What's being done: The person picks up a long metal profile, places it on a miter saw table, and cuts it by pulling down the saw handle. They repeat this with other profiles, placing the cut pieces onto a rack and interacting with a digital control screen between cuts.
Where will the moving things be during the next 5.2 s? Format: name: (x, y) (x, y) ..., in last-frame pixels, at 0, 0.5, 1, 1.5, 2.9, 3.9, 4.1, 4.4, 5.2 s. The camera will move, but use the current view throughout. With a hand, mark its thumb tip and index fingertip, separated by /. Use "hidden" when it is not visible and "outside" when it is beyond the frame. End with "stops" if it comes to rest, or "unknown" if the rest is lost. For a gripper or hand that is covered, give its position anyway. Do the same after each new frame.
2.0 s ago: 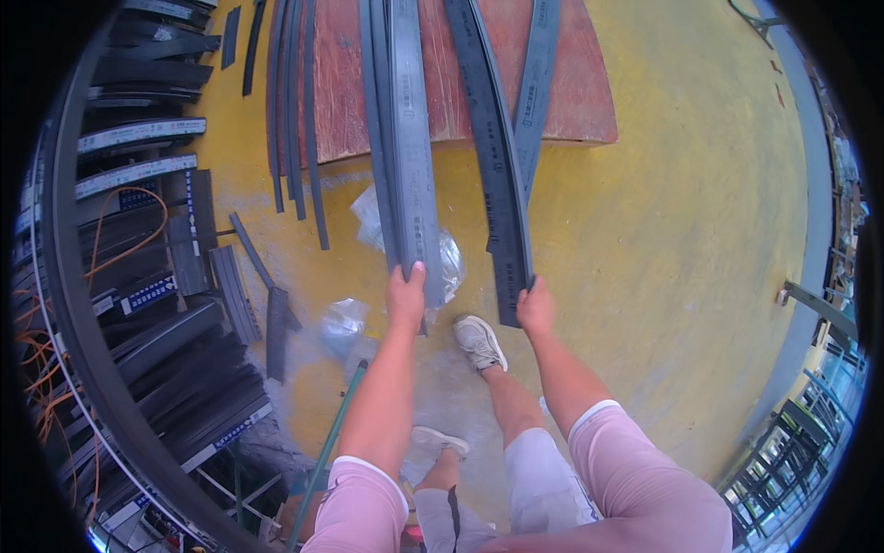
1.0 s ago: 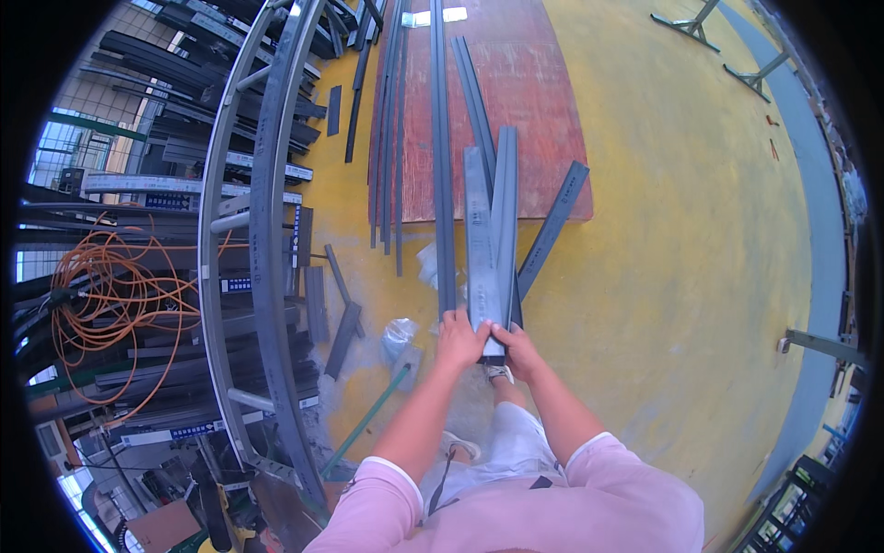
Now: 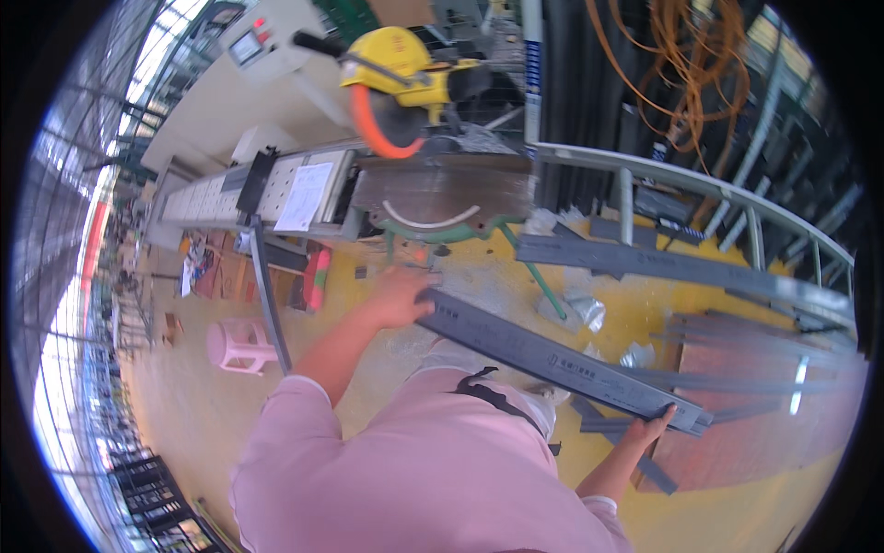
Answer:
short flat dark grey metal profile: (559, 364) (426, 236) (378, 197) (374, 196) (312, 236) (661, 444) (635, 449) (666, 458) (679, 451)
medium grooved dark grey metal profile: (559, 369) (418, 236) (366, 194) (363, 193) (349, 197) (372, 181) stops
long dark grey metal profile: (684, 416) (684, 416) (684, 416) (684, 416) (684, 416) (684, 416) (684, 416) (684, 416) (630, 423)
left hand: (427, 300)/(430, 273) (348, 205)/(354, 212) (311, 183)/(317, 188) (306, 184)/(314, 187) (301, 186)/(311, 182) (319, 226)/(310, 228) (348, 265)/(341, 268) (414, 289)/(409, 293) (479, 336)/(474, 335)
right hand: (675, 407)/(668, 397) (472, 229)/(470, 230) (415, 187)/(412, 200) (415, 189)/(409, 202) (339, 243)/(346, 234) (586, 451)/(577, 449) (600, 451)/(588, 452) (648, 458)/(642, 458) (583, 416)/(580, 427)

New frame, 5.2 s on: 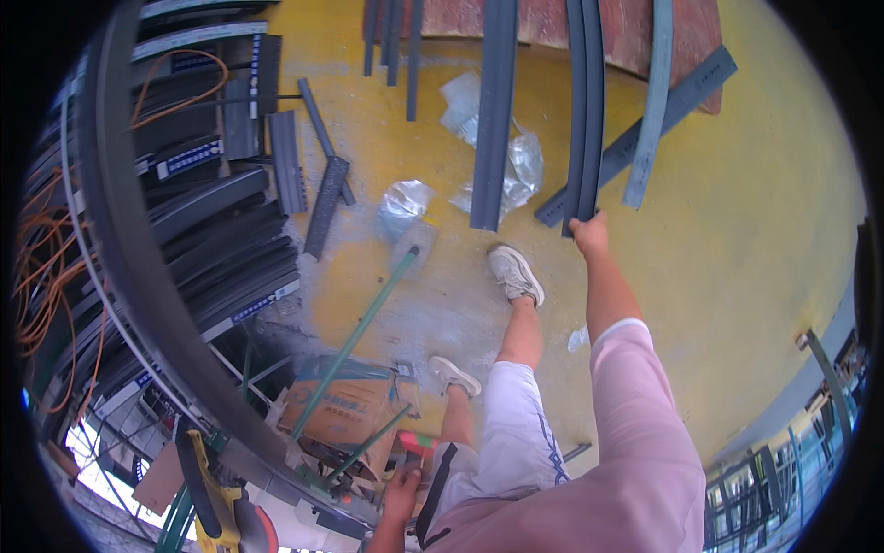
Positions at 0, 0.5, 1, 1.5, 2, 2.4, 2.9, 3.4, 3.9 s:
long dark grey metal profile: (587, 90) (469, 217) (466, 398) (350, 421) (325, 381) (322, 428) (324, 415) (323, 419) (316, 420)
left hand: (416, 472)/(418, 466) (451, 422)/(394, 392) outside/(389, 545) (355, 525)/(347, 520) (331, 508)/(332, 504) (318, 485)/(324, 485) (316, 479)/(326, 474) stops
right hand: (569, 219)/(587, 215) (436, 481)/(422, 455) (572, 177)/(408, 230) (254, 429)/(257, 420) (255, 437)/(258, 423) (256, 479)/(251, 460) (272, 440)/(277, 435) (278, 444)/(276, 434) (277, 455)/(277, 447)

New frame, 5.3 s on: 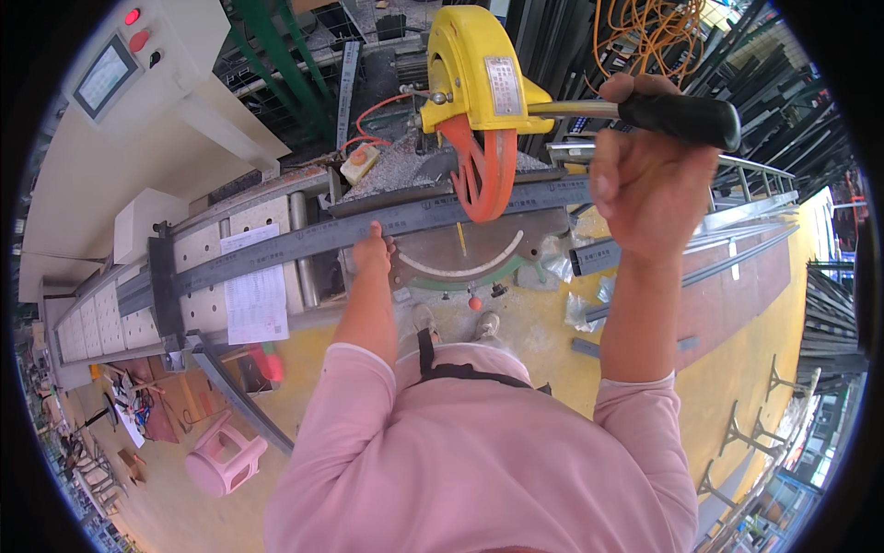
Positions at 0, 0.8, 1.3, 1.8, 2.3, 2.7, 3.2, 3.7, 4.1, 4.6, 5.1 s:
medium grooved dark grey metal profile: hidden hidden hidden hidden (312, 332) (342, 457) (347, 526) (342, 548) (360, 503) (349, 474) (406, 519)
long dark grey metal profile: (387, 221) (385, 218) (390, 218) (383, 232) (299, 328) (327, 453) (342, 519) (338, 541) (350, 498) (329, 470) (389, 513)
yellow miter saw head with orange guard: (477, 104) (481, 165) (502, 155) (475, 116) stops
short dark grey profile offcut: hidden hidden hidden hidden (569, 235) (630, 240) (542, 352) (461, 397) (604, 398) (688, 373) (700, 365)
left hand: (374, 222)/(382, 237) (361, 221)/(362, 231) (357, 225)/(359, 238) (314, 245)/(311, 243) (294, 332)/(280, 330) (331, 454)/(310, 459) (340, 521)/(335, 522) (335, 547)/(333, 545) (349, 525)/(342, 529) (353, 498)/(346, 501) (386, 523)/(382, 527)
right hand: (715, 142)/(650, 98) (511, 351)/(515, 352) (571, 371)/(580, 365) (605, 166)/(631, 103) (559, 243)/(540, 207) (592, 238)/(581, 225) (521, 300)/(527, 286) (439, 342)/(446, 324) (584, 396)/(583, 386) (665, 380)/(664, 384) (606, 346)/(602, 335)

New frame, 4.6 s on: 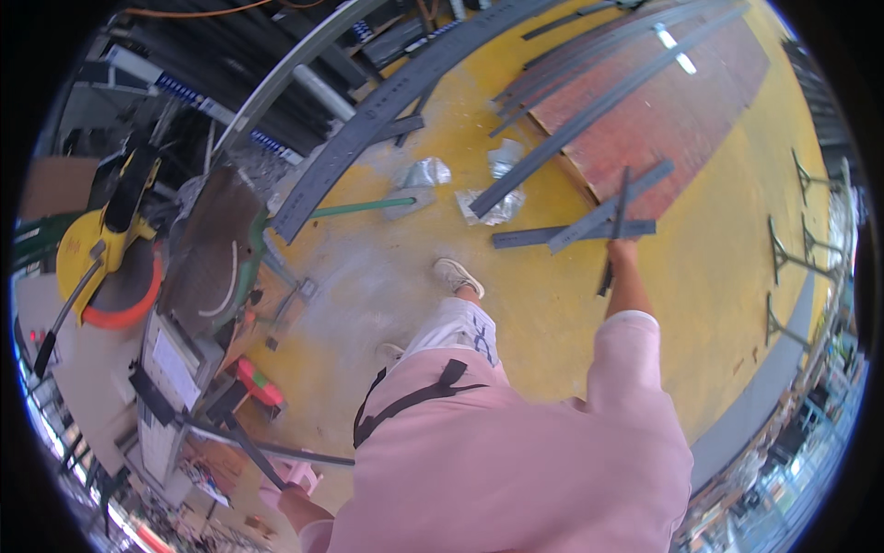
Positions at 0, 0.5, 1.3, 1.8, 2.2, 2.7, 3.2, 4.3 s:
medium grooved dark grey metal profile: (262, 463) (318, 486) outside outside (428, 530) (441, 490) (467, 529) outside
long dark grey metal profile: (262, 463) (318, 486) outside outside (428, 530) (441, 490) (467, 529) outside
long dark grey metal profile: (276, 449) (276, 449) (276, 449) (278, 440) (287, 438) (293, 494) (311, 530) outside
left hand: (287, 480)/(288, 483) (315, 495)/(318, 498) outside outside (413, 523)/(438, 531) (425, 488)/(438, 480) (460, 528)/(473, 524) outside
right hand: (609, 242)/(613, 247) (446, 254)/(439, 241) (337, 473)/(327, 489) (255, 433)/(253, 438) (248, 419)/(249, 428) (248, 488)/(255, 493) (340, 530)/(340, 527) outside

